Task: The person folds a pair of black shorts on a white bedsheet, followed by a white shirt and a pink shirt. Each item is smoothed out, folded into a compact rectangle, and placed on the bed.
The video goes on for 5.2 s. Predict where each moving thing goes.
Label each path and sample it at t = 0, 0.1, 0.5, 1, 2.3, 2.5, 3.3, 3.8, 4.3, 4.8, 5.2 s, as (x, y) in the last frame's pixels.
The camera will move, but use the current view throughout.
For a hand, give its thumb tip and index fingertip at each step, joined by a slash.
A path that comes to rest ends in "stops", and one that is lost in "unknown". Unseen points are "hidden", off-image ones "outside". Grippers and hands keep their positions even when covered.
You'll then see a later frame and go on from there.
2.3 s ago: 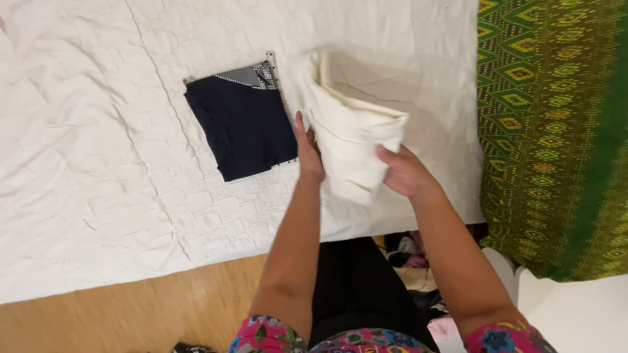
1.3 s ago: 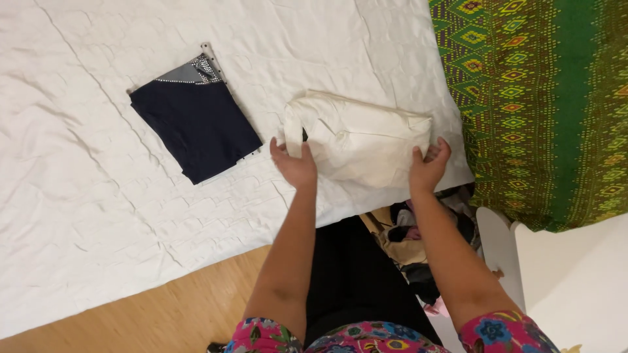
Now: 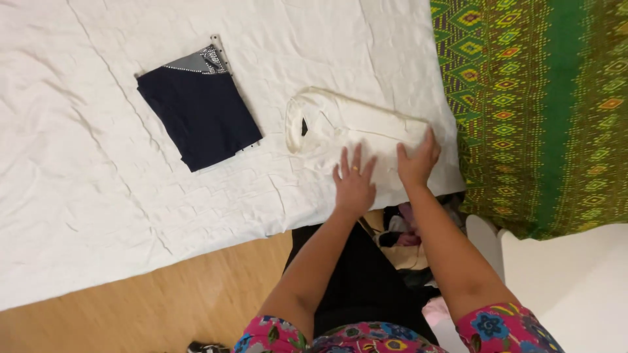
white collared shirt: (357, 135) (357, 135) (367, 134) (377, 155) (357, 144) (357, 144) (357, 144) (358, 143) (353, 164) (267, 153) (168, 112)
left hand: (372, 189)/(373, 156) (380, 195)/(384, 172) (390, 175)/(394, 170) (357, 126)/(372, 122) (377, 133)/(390, 113) (387, 106)/(389, 104) (349, 171)/(317, 164) (358, 179)/(339, 165) (343, 191)/(339, 169) (248, 192)/(247, 160) (132, 150)/(104, 107)
right hand: (398, 146)/(429, 128) (403, 144)/(434, 131) (411, 163)/(410, 154) (396, 208)/(397, 193) (388, 182)/(400, 175) (392, 182)/(403, 176) (378, 167)/(400, 139) (379, 172)/(387, 149) (368, 191)/(365, 169) (285, 178)/(284, 147) (178, 132)/(172, 88)

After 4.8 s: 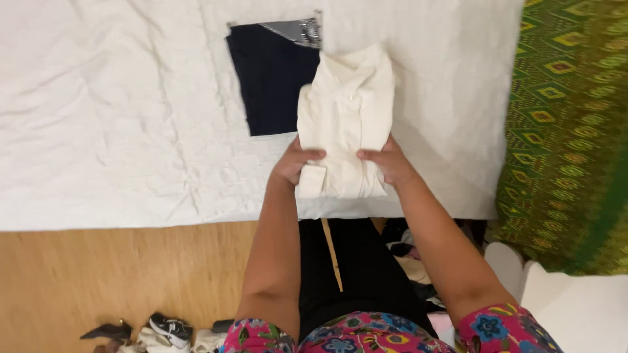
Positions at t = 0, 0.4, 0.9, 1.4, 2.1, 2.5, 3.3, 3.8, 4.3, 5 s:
white collared shirt: (345, 126) (279, 50) (281, 56) (281, 46) stops
left hand: (324, 156)/(324, 126) (240, 74)/(227, 21) (262, 106)/(232, 91) (274, 101)/(279, 71) (302, 70)/(295, 41) (301, 96)/(297, 65) (351, 206)/(365, 175) (386, 273)/(408, 250) (403, 303)/(423, 285) (394, 305)/(413, 289)
right hand: (358, 155)/(361, 124) (291, 72)/(297, 27) (301, 98)/(315, 78) (302, 96)/(322, 74) (298, 87)/(308, 59) (299, 96)/(307, 65) (352, 204)/(374, 175) (385, 276)/(414, 259) (404, 307)/(429, 295) (400, 313)/(421, 303)

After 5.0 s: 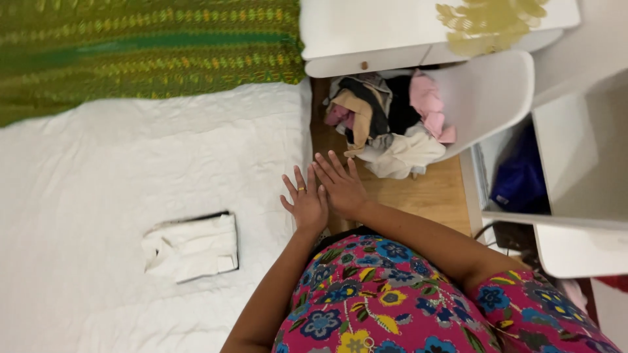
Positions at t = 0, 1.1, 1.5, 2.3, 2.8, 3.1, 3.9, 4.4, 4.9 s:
pink shirt: (429, 105) (429, 105) (429, 105) (429, 105) (429, 105) (418, 104) (435, 66) (515, 17) outside
left hand: (322, 187)/(310, 166) (391, 187)/(392, 162) (402, 173)/(402, 151) (440, 92)/(439, 81) (420, 99)/(418, 90) (419, 98)/(412, 92) (442, 74)/(443, 65) outside outside
right hand: (323, 186)/(315, 163) (389, 189)/(396, 161) (398, 174)/(407, 150) (433, 105)/(440, 90) (416, 107)/(423, 91) (420, 98)/(426, 85) (451, 64)/(453, 65) outside outside

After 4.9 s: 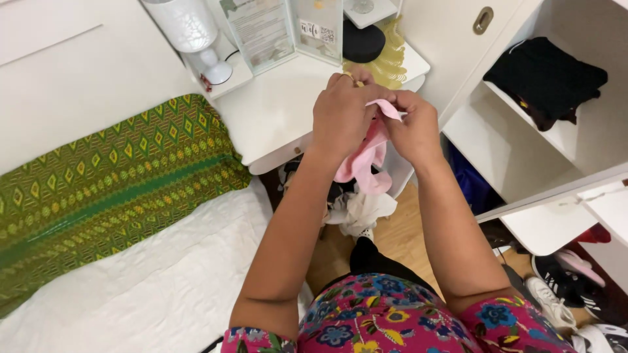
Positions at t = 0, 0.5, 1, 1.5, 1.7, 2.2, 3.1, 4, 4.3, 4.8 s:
pink shirt: (367, 157) (359, 195) (324, 209) (322, 195) (333, 189) (338, 171) (364, 180) (351, 179) (356, 173) (352, 184)
left hand: (374, 104)/(389, 96) (334, 113)/(335, 88) (315, 130)/(315, 84) (328, 157)/(296, 116) (308, 153)/(299, 142) (316, 154)/(300, 107) (357, 145)/(350, 130) (339, 132)/(342, 130) (340, 136)/(341, 126) (345, 140)/(339, 137)
right hand: (380, 108)/(380, 100) (363, 117)/(352, 105) (346, 145)/(324, 76) (325, 141)/(315, 139) (331, 135)/(322, 126) (357, 130)/(351, 127) (368, 132)/(357, 123) (362, 119)/(360, 125) (372, 136)/(358, 124) (366, 150)/(366, 143)

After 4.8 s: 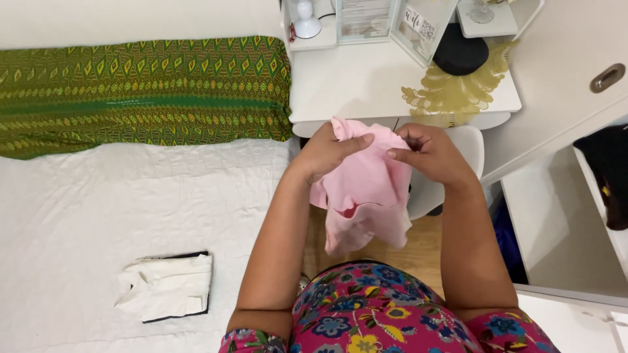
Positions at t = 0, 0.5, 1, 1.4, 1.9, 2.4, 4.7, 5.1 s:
pink shirt: (365, 184) (362, 179) (368, 173) (378, 180) (380, 148) (402, 167) (432, 199) (403, 188)
left hand: (371, 139)/(369, 135) (370, 138)/(369, 128) (355, 128)/(348, 120) (314, 116)/(310, 118) (295, 120)/(294, 113) (269, 151)/(307, 114) (297, 173)/(294, 170) (273, 170)/(271, 173)
right hand: (391, 157)/(394, 150) (386, 161)/(381, 152) (400, 171)/(392, 158) (458, 181)/(455, 174) (569, 150)/(556, 137) (591, 155)/(589, 140) (600, 173)/(594, 171) (555, 150)/(550, 152)

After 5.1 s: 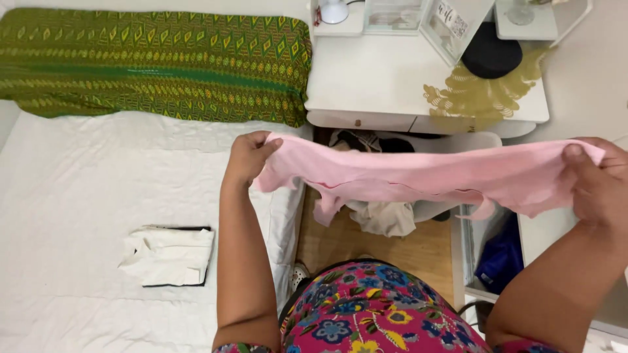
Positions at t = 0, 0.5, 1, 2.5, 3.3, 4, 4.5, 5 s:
pink shirt: (412, 175) (380, 169) (352, 173) (253, 78) (255, 175) (261, 185) (257, 183) (259, 190)
left hand: (278, 143)/(275, 146) (255, 141)/(255, 145) (230, 144)/(235, 150) unknown
right hand: (578, 150)/(571, 152) (514, 156)/(509, 151) (462, 134)/(455, 129) (360, 79)/(356, 82) (323, 233)/(315, 215) (298, 246)/(298, 233) (301, 224)/(300, 220) (321, 226)/(324, 216)

